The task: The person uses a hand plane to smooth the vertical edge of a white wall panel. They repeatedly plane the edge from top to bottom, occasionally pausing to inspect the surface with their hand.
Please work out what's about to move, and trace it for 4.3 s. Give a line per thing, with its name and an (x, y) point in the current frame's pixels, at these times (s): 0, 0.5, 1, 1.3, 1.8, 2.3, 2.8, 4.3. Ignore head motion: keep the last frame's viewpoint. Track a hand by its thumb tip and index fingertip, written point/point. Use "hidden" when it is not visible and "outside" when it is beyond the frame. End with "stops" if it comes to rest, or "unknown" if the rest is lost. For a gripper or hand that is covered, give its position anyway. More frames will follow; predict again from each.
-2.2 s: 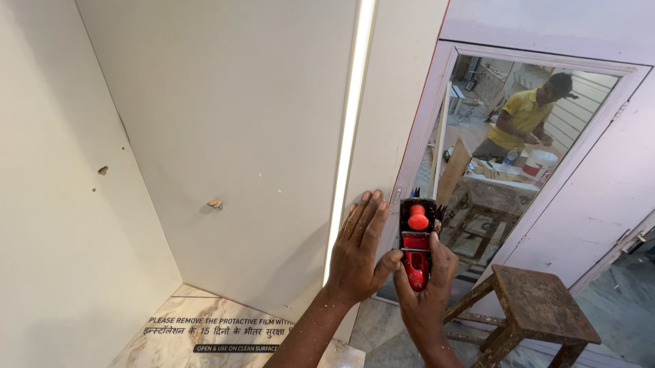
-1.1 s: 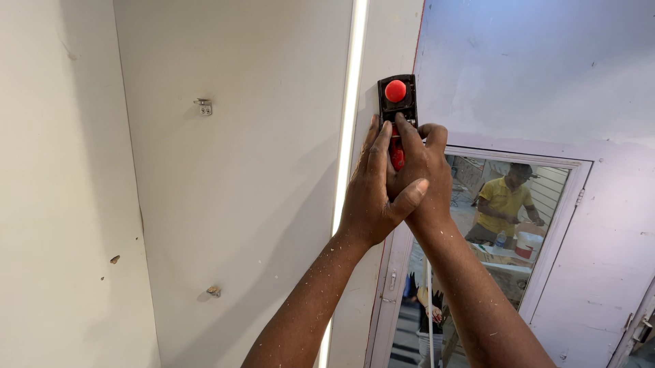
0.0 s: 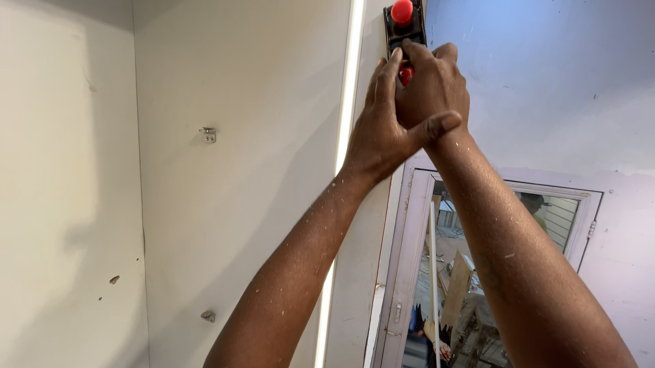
black and red hand plane: (406, 43) (432, 19) (430, 17) (417, 161) (422, 52) (452, 28) (403, 243) outside
left hand: (445, 129)/(390, 59) (456, 83)/(415, 31) (458, 54)/(423, 9) (438, 236)/(405, 174) (443, 120)/(406, 67) (468, 67)/(448, 20) (418, 305)/(396, 252) (456, 52)/(434, 7)
right hand: (391, 76)/(412, 51) (419, 49)/(438, 21) (427, 38)/(441, 2) (406, 191)/(421, 153) (413, 79)/(425, 48) unknown

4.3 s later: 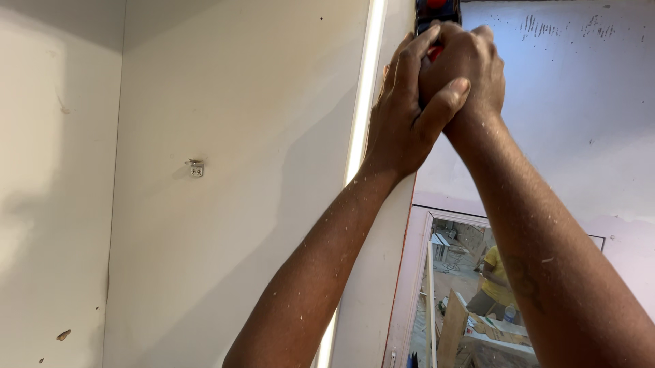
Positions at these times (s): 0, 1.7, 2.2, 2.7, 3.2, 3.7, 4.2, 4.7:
black and red hand plane: (438, 22) outside outside outside outside outside outside outside
left hand: (456, 89)/(428, 34) (388, 334)/(394, 293) unknown
right hand: (425, 52)/(442, 31) outside outside outside outside outside outside outside

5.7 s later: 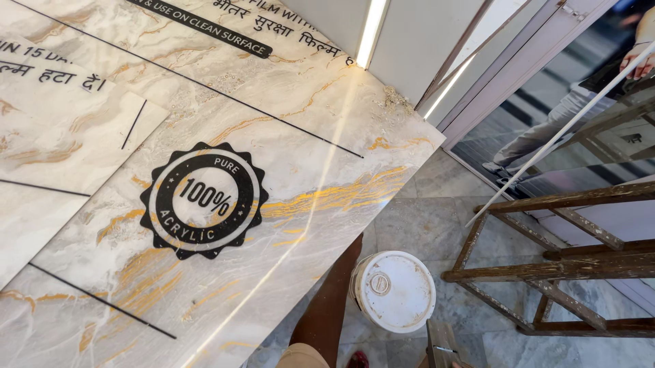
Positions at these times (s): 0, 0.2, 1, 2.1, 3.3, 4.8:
black and red hand plane: (435, 348) (433, 344) (392, 335) (344, 283) (363, 306) (329, 277)
left hand: (366, 225)/(353, 213) (356, 224)/(346, 211) (350, 239)/(346, 221) (315, 209)/(319, 198) (259, 256)/(266, 241) (182, 252)/(170, 241)

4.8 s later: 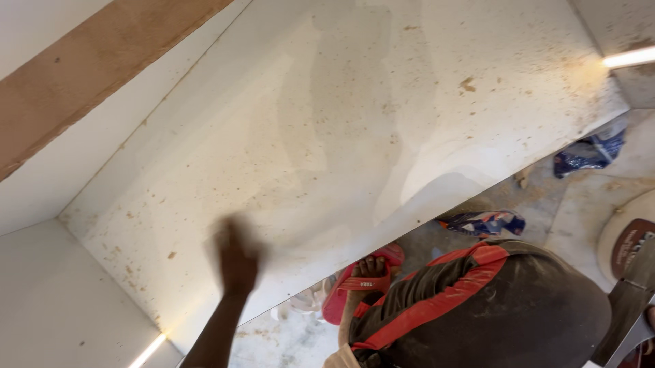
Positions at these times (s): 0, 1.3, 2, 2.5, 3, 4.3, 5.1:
black and red hand plane: (626, 312) (644, 257) (638, 269) outside (581, 356) outside outside
left hand: (258, 246)/(231, 232) (348, 151)/(354, 113) (366, 158)/(377, 119) (433, 218)/(467, 201) (436, 71)/(443, 16) outside outside
right hand: (640, 295)/(627, 271) (608, 256)/(634, 249) (604, 268)/(633, 265) (570, 366)/(588, 367) (566, 347)/(575, 343) outside outside

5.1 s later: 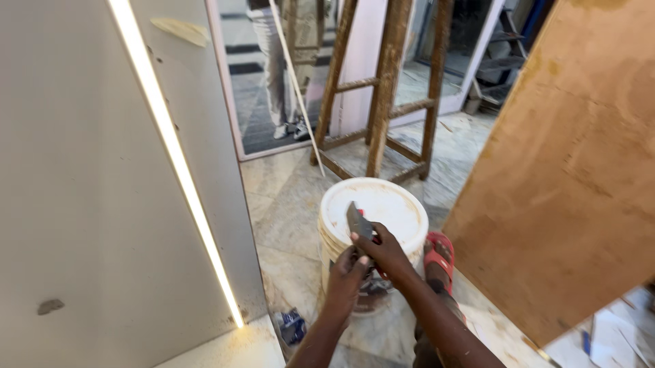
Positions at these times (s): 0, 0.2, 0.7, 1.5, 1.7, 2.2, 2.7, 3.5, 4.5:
black and red hand plane: (361, 233) (365, 234) (348, 235) (337, 239) stops
left hand: (363, 260)/(361, 248) (371, 251)/(366, 240) (283, 214)/(276, 201) (133, 67)/(140, 63) (160, 92)/(152, 92) (280, 289)/(297, 283) (294, 303)/(290, 289) (222, 256)/(204, 215) (225, 266)/(208, 220)
right hand: (361, 236)/(363, 232) (364, 233)/(367, 235) (341, 238)/(353, 218) (260, 263)/(257, 250) (260, 260)/(257, 246) (284, 266)/(274, 252) (285, 298)/(284, 276) (238, 232)/(223, 193) (248, 244)/(230, 218)

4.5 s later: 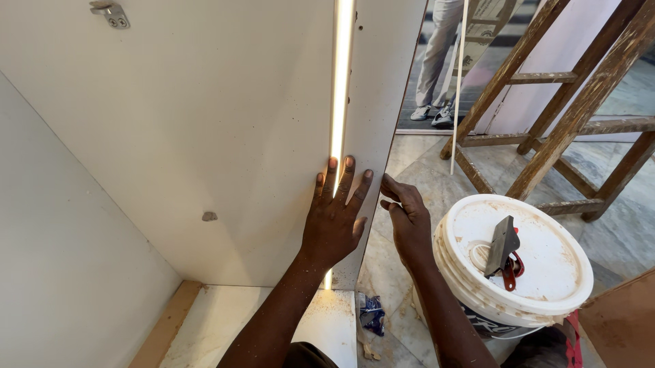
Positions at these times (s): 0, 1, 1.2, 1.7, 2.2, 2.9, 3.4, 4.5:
black and red hand plane: (504, 250) (504, 250) (504, 250) (504, 250) (504, 250) (498, 262) (510, 252) (519, 252)
left hand: (365, 218)/(369, 171) (378, 161)/(369, 119) (388, 158)/(364, 112) (374, 152)/(371, 110) (384, 156)/(380, 120) (380, 255)/(378, 233) (397, 193)/(383, 154) (383, 256)/(366, 231)
right hand: (393, 206)/(384, 175) (379, 225)/(372, 192) (376, 226)/(370, 193) (399, 155)/(400, 112) (391, 129)/(392, 82) (494, 267)/(511, 253) (489, 273)/(509, 254) (512, 248)/(538, 253)

